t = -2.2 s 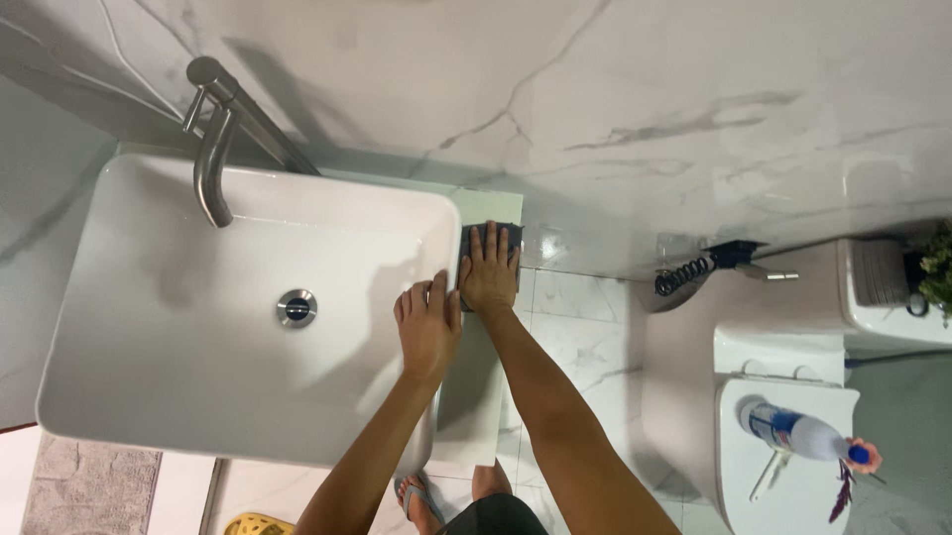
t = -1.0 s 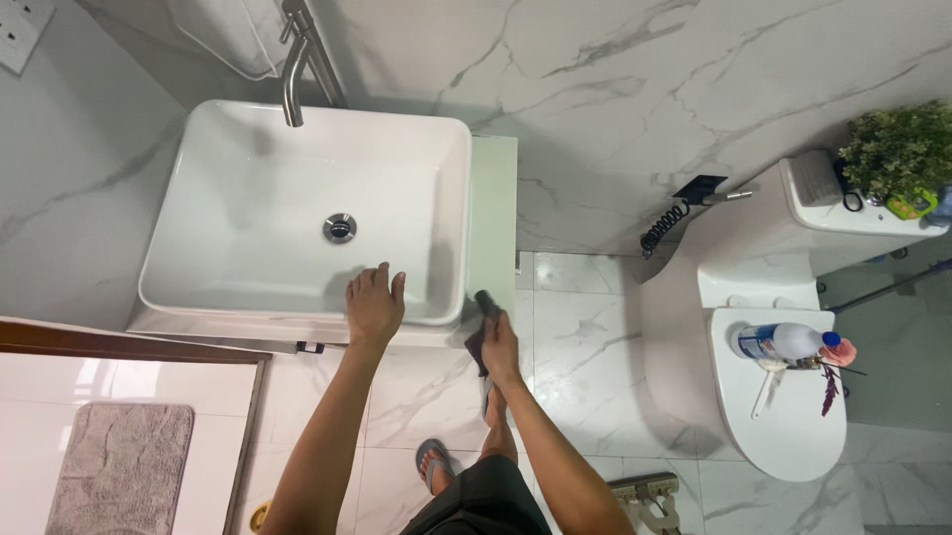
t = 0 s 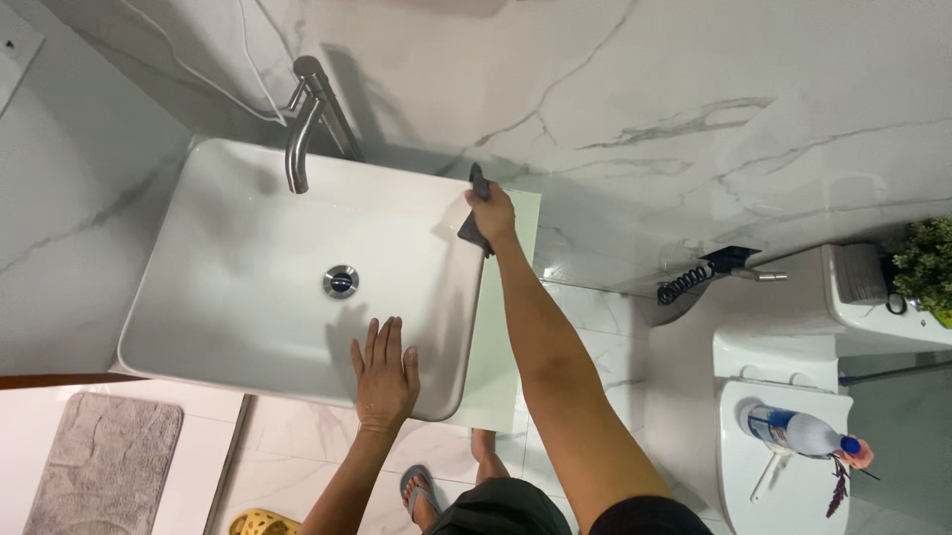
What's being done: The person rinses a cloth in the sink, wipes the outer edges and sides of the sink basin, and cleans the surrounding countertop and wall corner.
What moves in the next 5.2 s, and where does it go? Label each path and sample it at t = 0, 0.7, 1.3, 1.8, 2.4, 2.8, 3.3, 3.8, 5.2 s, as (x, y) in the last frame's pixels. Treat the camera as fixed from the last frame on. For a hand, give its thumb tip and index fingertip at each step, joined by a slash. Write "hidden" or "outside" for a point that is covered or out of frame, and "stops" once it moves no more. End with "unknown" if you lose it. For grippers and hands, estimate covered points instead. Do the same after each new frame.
dark gray cloth: (474, 215) (455, 401) (481, 269) (483, 225) (473, 358) (454, 398) (482, 234) (491, 253) (480, 211)
left hand: (411, 350)/(395, 323) (413, 361)/(396, 335) (418, 369)/(400, 339) (416, 359)/(399, 330) (415, 365)/(399, 335) (412, 371)/(394, 340) (418, 363)/(401, 333) (416, 363)/(400, 332) (429, 270)/(416, 236)
right hand: (471, 196)/(481, 191) (443, 384)/(460, 370) (462, 275)/(488, 269) (471, 203)/(482, 208) (460, 339)/(468, 331) (439, 396)/(472, 379) (464, 232)/(492, 224) (481, 235)/(482, 232) (469, 220)/(480, 197)

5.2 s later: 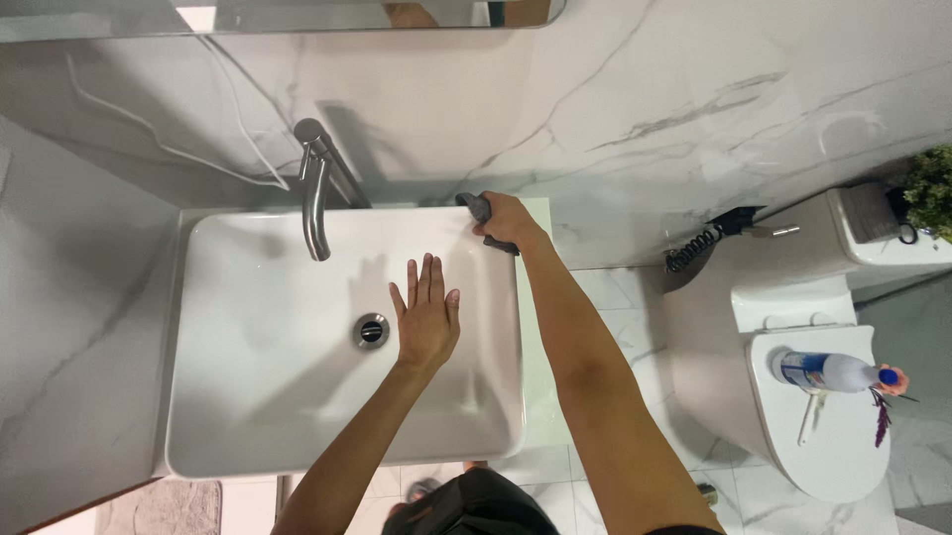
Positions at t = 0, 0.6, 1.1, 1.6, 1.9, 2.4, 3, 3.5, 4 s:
dark gray cloth: (485, 221) (497, 332) (416, 413) (498, 414) (458, 432) (482, 418) (427, 423) (393, 441) (410, 432)
left hand: (455, 291)/(435, 260) (402, 331)/(404, 293) (385, 384)/(401, 351) (397, 442)/(416, 413) (389, 440)/(406, 423) (363, 428)/(378, 427) (368, 434)/(391, 438) (365, 427)/(389, 436) (365, 420)/(392, 434)
right hand: (476, 232)/(482, 208) (473, 342)/(495, 345) (399, 400)/(439, 425) (480, 417)/(496, 412) (448, 416)/(471, 425) (499, 434)/(503, 422) (438, 432)/(453, 421) (379, 431)/(405, 423) (420, 438)/(433, 417)

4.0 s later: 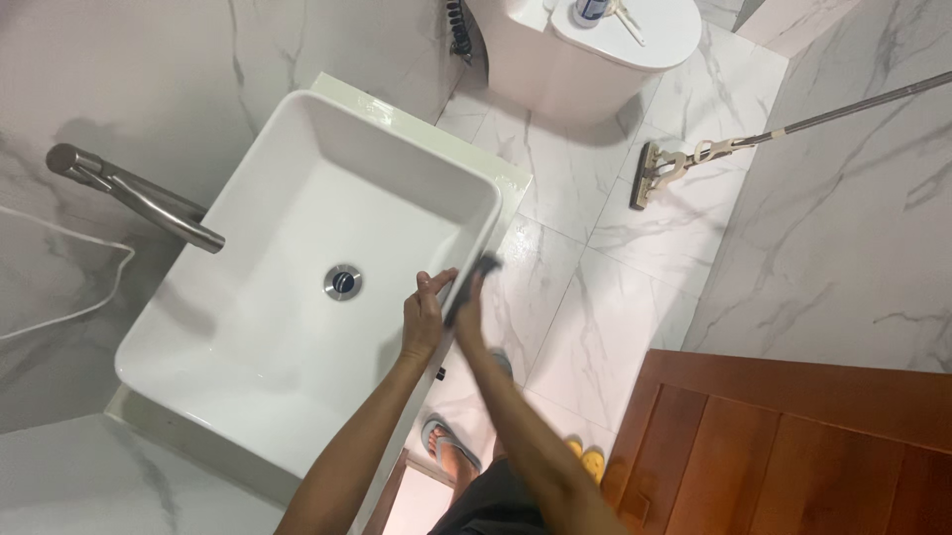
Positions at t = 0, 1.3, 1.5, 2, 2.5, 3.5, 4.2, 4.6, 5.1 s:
dark gray cloth: (472, 285) (456, 278) (485, 195) (438, 305) (450, 275) (427, 317) (475, 218) (425, 318) (478, 212)
left hand: (424, 274)/(454, 274) (374, 298)/(386, 272) (386, 304)/(402, 277) (367, 317)/(384, 289) (367, 325)/(384, 293) (362, 329)/(382, 294) (346, 343)/(364, 303) (341, 344)/(360, 304) (338, 347)/(355, 309)
right hand: (479, 274)/(471, 265) (434, 291)/(478, 266) (471, 210)/(498, 188) (410, 309)/(456, 284) (428, 297)/(470, 267) (405, 329)/(449, 293) (454, 233)/(483, 213) (409, 315)/(431, 299) (460, 221)/(470, 216)

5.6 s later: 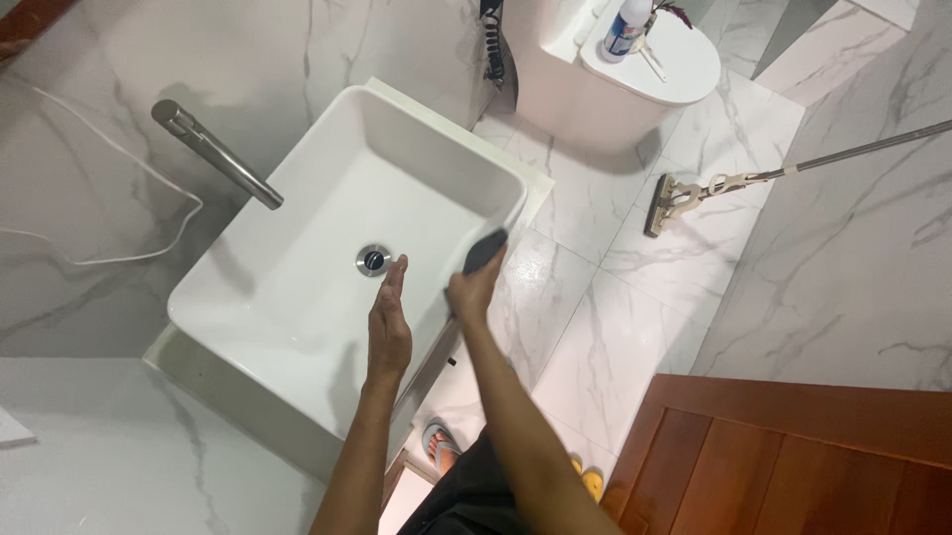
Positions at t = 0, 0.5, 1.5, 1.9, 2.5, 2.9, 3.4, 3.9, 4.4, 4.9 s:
dark gray cloth: (480, 256) (480, 238) (479, 287) (454, 275) (397, 392) (457, 274) (486, 228) (408, 365) (428, 324) (503, 218)
left hand: (386, 287)/(401, 261) (389, 284)/(402, 259) (369, 297)/(387, 266) (325, 320)/(340, 275) (277, 409)/(276, 358) (330, 446)/(313, 403) (343, 455)/(321, 416) (322, 465)/(301, 422) (318, 459)/(300, 413) (331, 450)/(314, 403)
right hand: (461, 279)/(507, 245) (463, 262)/(478, 222) (490, 267)/(479, 259) (438, 272)/(465, 249) (385, 385)/(405, 378) (447, 287)/(458, 274) (486, 251)/(470, 235) (422, 371)/(415, 348) (427, 339)/(430, 326) (499, 250)/(495, 219)

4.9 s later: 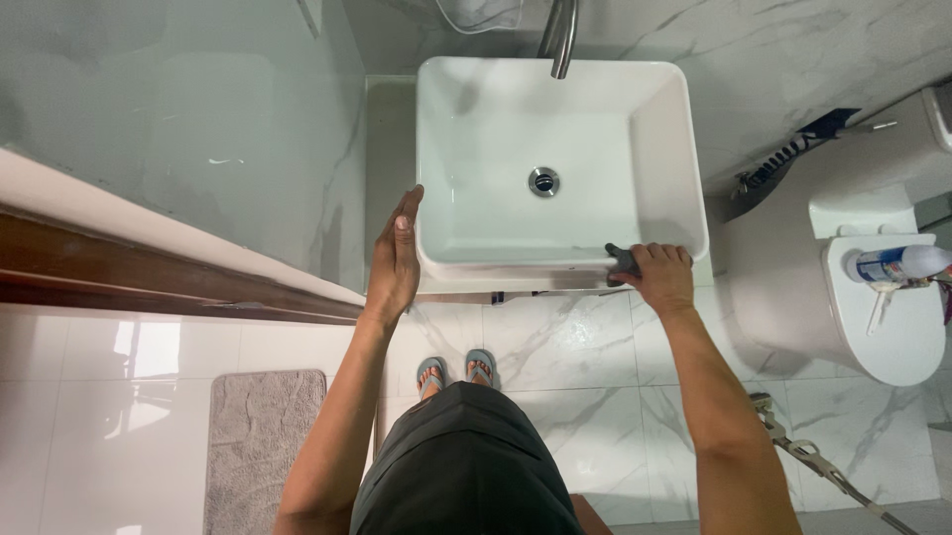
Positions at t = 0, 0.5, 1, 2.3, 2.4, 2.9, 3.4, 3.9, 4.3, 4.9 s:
dark gray cloth: (628, 265) (455, 269) (513, 261) (486, 261) (486, 257) (465, 262) (492, 274) (462, 227) (440, 173) (428, 62)
left hand: (402, 215)/(417, 188) (417, 220)/(430, 195) (413, 232)/(424, 205) (534, 238)/(505, 228) (539, 240)/(504, 231) (479, 256)/(454, 269) (496, 273)/(487, 263) (465, 219)/(451, 204) (457, 174)/(442, 184) (443, 81)/(419, 61)
right hand: (597, 278)/(621, 259) (455, 274)/(464, 265) (496, 277)/(506, 261) (552, 210)/(546, 198) (563, 217)/(557, 205) (565, 228)/(559, 213) (561, 230)/(557, 215) (534, 224)/(528, 206) (518, 215)/(516, 191) (519, 195)/(524, 177)

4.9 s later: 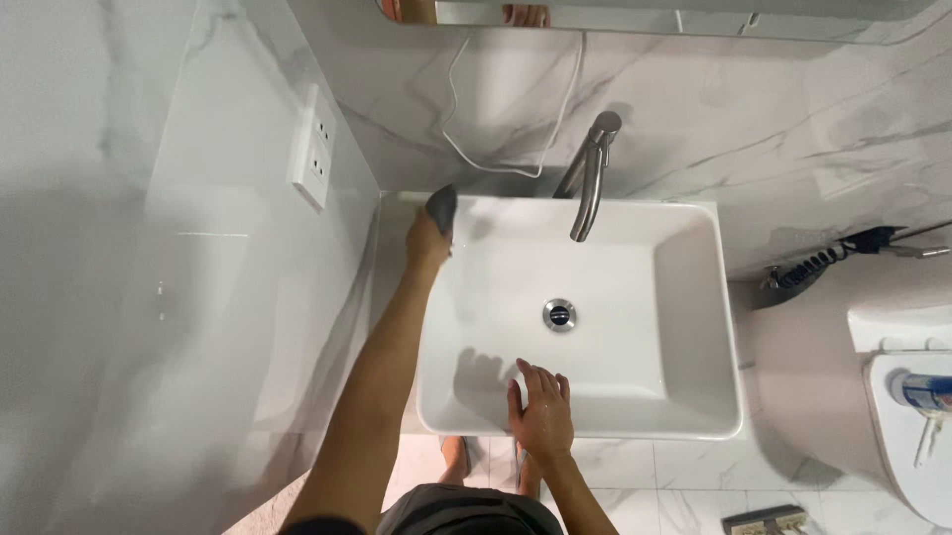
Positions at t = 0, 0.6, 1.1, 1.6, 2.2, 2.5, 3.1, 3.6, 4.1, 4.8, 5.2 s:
dark gray cloth: (442, 215) (432, 268) (432, 314) stops
metal faucet lever: (604, 150) (604, 150) (604, 150) (604, 150) (604, 150) (604, 150) (604, 150) (604, 150) (589, 191) (601, 220) (601, 220)
left hand: (454, 235)/(433, 215) (461, 267)/(424, 233) (435, 232)/(436, 202) (413, 312)/(397, 286) (422, 442)/(408, 419) (400, 446)/(385, 418) (402, 436)/(403, 414) (408, 427)/(405, 416) (552, 340)/(552, 334) (552, 300)/(551, 306) (541, 299)/(546, 304)
right hand: (515, 383)/(523, 362) (519, 385)/(526, 368) (528, 386)/(534, 369) (514, 388)/(516, 373) (505, 408)/(503, 392) (508, 411)/(504, 395) (507, 411)/(506, 395) (529, 374)/(524, 364) (576, 195)/(590, 198) (556, 281)/(551, 301) (545, 311)/(541, 312)

